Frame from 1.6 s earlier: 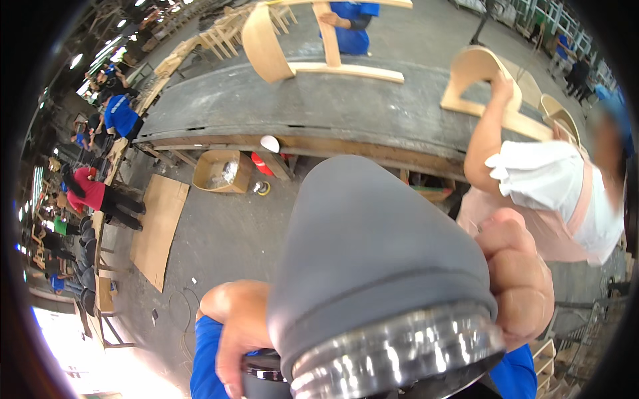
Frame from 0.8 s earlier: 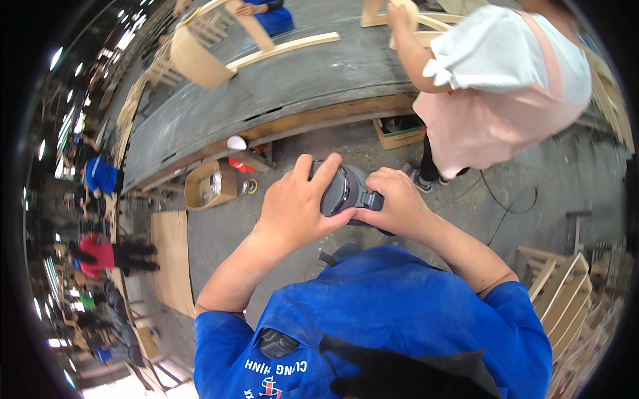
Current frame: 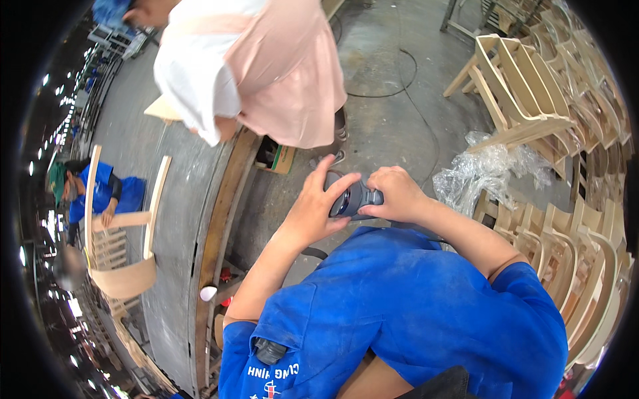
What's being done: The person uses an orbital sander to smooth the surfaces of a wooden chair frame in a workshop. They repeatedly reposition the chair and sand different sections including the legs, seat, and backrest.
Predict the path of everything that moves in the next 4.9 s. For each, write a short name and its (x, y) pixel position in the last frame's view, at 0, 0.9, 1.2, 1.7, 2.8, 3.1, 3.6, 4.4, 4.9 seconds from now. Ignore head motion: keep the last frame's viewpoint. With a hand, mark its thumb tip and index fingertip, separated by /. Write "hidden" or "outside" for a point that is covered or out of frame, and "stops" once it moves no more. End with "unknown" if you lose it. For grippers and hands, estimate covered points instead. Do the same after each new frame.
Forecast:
gray water bottle: (351, 197) (428, 51) (397, 19) outside (396, 8) (401, 7) (398, 26) hidden hidden
dark gray bottle lid: (337, 195) (416, 44) (387, 15) outside (389, 8) (397, 4) (393, 23) hidden hidden
left hand: (349, 216)/(354, 171) (434, 60)/(422, 35) (402, 24)/(393, 5) (386, 0)/outside outside (403, 8)/(403, 2) (396, 26)/(397, 18) (308, 99)/(293, 97) (308, 105)/(296, 104)
right hand: (365, 211)/(371, 191) (435, 69)/(441, 65) (406, 29)/(409, 24) (390, 7)/(392, 6) (406, 9)/(407, 8) (411, 11)/(412, 11) (406, 29)/(405, 27) (428, 81)/(437, 73) (431, 79)/(439, 70)

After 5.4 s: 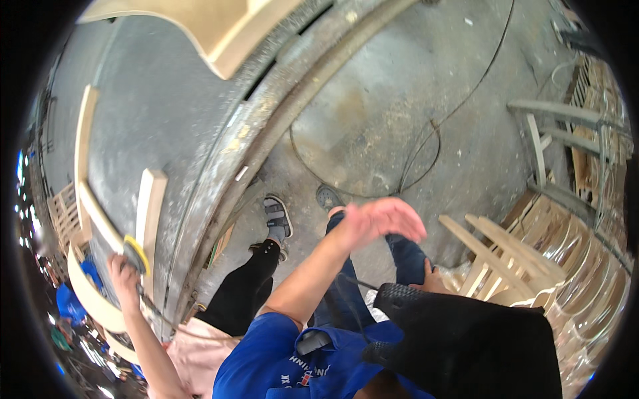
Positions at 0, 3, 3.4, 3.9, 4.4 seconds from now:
wooden chair frame with curved backrest: (215, 28) outside outside hidden hidden
right hand: (410, 289)/(429, 259) outside outside unknown

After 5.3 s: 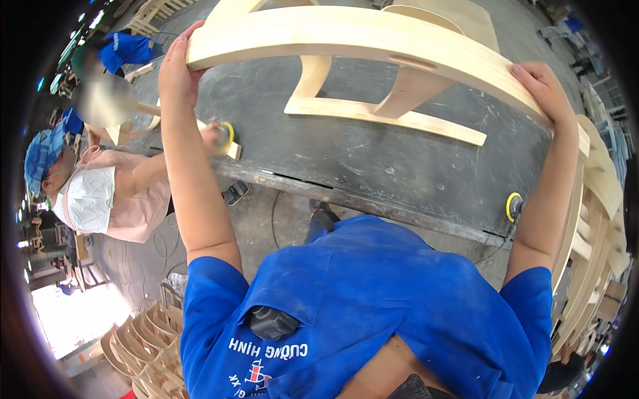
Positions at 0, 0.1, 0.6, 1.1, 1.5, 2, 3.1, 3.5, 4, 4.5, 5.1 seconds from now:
wooden chair frame with curved backrest: (369, 70) (378, 70) (382, 53) (387, 52) (345, 53) (342, 107) (350, 79) (312, 53) (359, 90) (363, 131) (364, 143)
left hand: (182, 36)/(200, 23) (185, 30)/(203, 17) (194, 21)/(210, 12) (201, 27)/(218, 16) (202, 44)/(221, 29) (290, 121)/(290, 111) (271, 115)/(267, 105) (155, 108)/(141, 97) (218, 187)/(190, 150) (227, 227)/(204, 199) (233, 225)/(211, 198)
right hand: (510, 66)/(512, 76) (506, 57)/(510, 69) (495, 48)/(500, 62) (452, 46)/(461, 29) (273, 71)/(271, 30) (274, 148)/(257, 109) (387, 237)/(429, 203) (533, 235)/(555, 213) (505, 217)/(521, 202) (475, 239)/(493, 231) (463, 252)/(480, 246)

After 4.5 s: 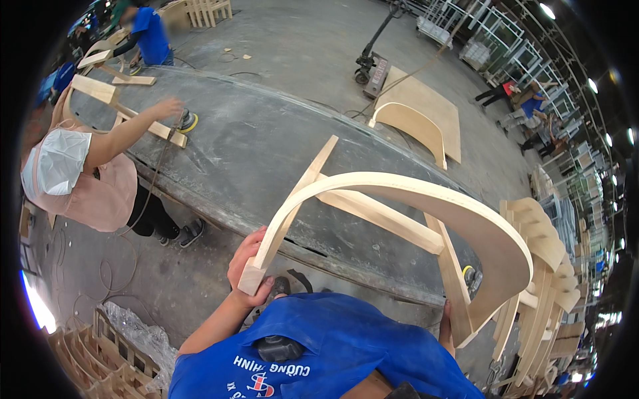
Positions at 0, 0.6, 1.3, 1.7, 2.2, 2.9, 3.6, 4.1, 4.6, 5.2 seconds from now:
wooden chair frame with curved backrest: (389, 214) (384, 223) (375, 222) (372, 217) (364, 201) (379, 200) (383, 186) (367, 174) (350, 185) (364, 165)
left hand: (272, 278)/(259, 245) (264, 276)/(252, 245) (215, 247)/(196, 224) (235, 259)/(224, 230) (249, 262)/(236, 219) (237, 266)/(222, 226) (136, 155)/(140, 84) (141, 176)/(146, 100) (96, 266)/(121, 189) (157, 148)/(147, 71)
right hand: (447, 298)/(461, 292) (438, 309)/(450, 303) (412, 306)/(416, 305) (414, 307)/(421, 304) (424, 303)/(432, 299) (430, 307)/(441, 302) (504, 277)/(515, 257) (503, 281)/(512, 258) (502, 292)/(509, 270) (514, 257)/(520, 239)

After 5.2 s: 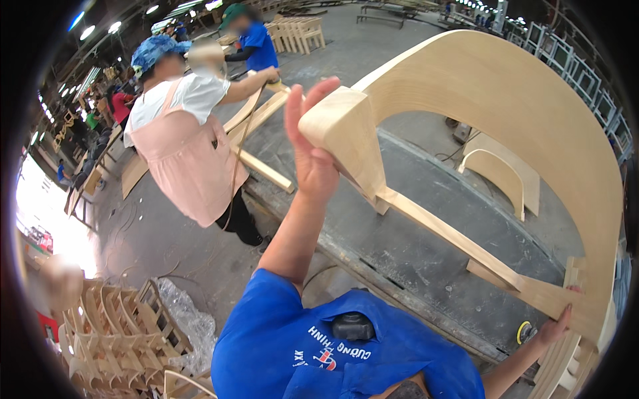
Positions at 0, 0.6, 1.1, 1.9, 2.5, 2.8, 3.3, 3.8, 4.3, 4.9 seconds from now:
wooden chair frame with curved backrest: (459, 204) (499, 211) (490, 205) (567, 205) (548, 184) (538, 172) (533, 178) (498, 173) (493, 188) (479, 240)
left hand: (313, 160)/(298, 94) (338, 165)/(368, 140) (388, 189)/(405, 154) (566, 220)/(577, 174) (518, 157)/(507, 106) (484, 78)/(458, 27) (506, 117)/(468, 89) (441, 161)/(407, 146) (324, 208)/(329, 190) (327, 234)/(348, 225)
right hand: (567, 308)/(576, 291) (572, 287)/(580, 274) (590, 279)/(599, 270) (471, 245)/(515, 240) (551, 284)/(552, 262) (552, 314)/(547, 296) (551, 276)/(553, 268) (512, 200)/(497, 180) (549, 197)/(543, 190) (567, 233)/(573, 217)

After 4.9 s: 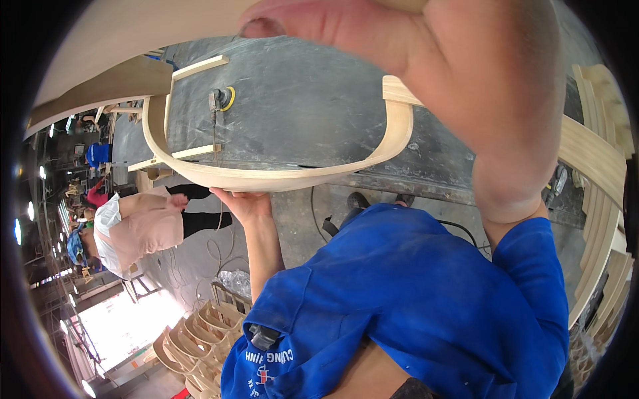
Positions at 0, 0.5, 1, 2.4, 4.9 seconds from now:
wooden chair frame with curved backrest: (319, 100) (361, 86) (330, 86) (383, 89) hidden
orbital sander with yellow pad: (554, 183) (554, 183) (554, 183) hidden (511, 157)
left hand: (208, 191)/(228, 165) (212, 187)/(225, 165) (224, 163)/(232, 157) (355, 148)/(308, 128) unknown
right hand: outside (374, 40)/(403, 14) (358, 57)/(396, 44) outside (513, 165)/(525, 147)

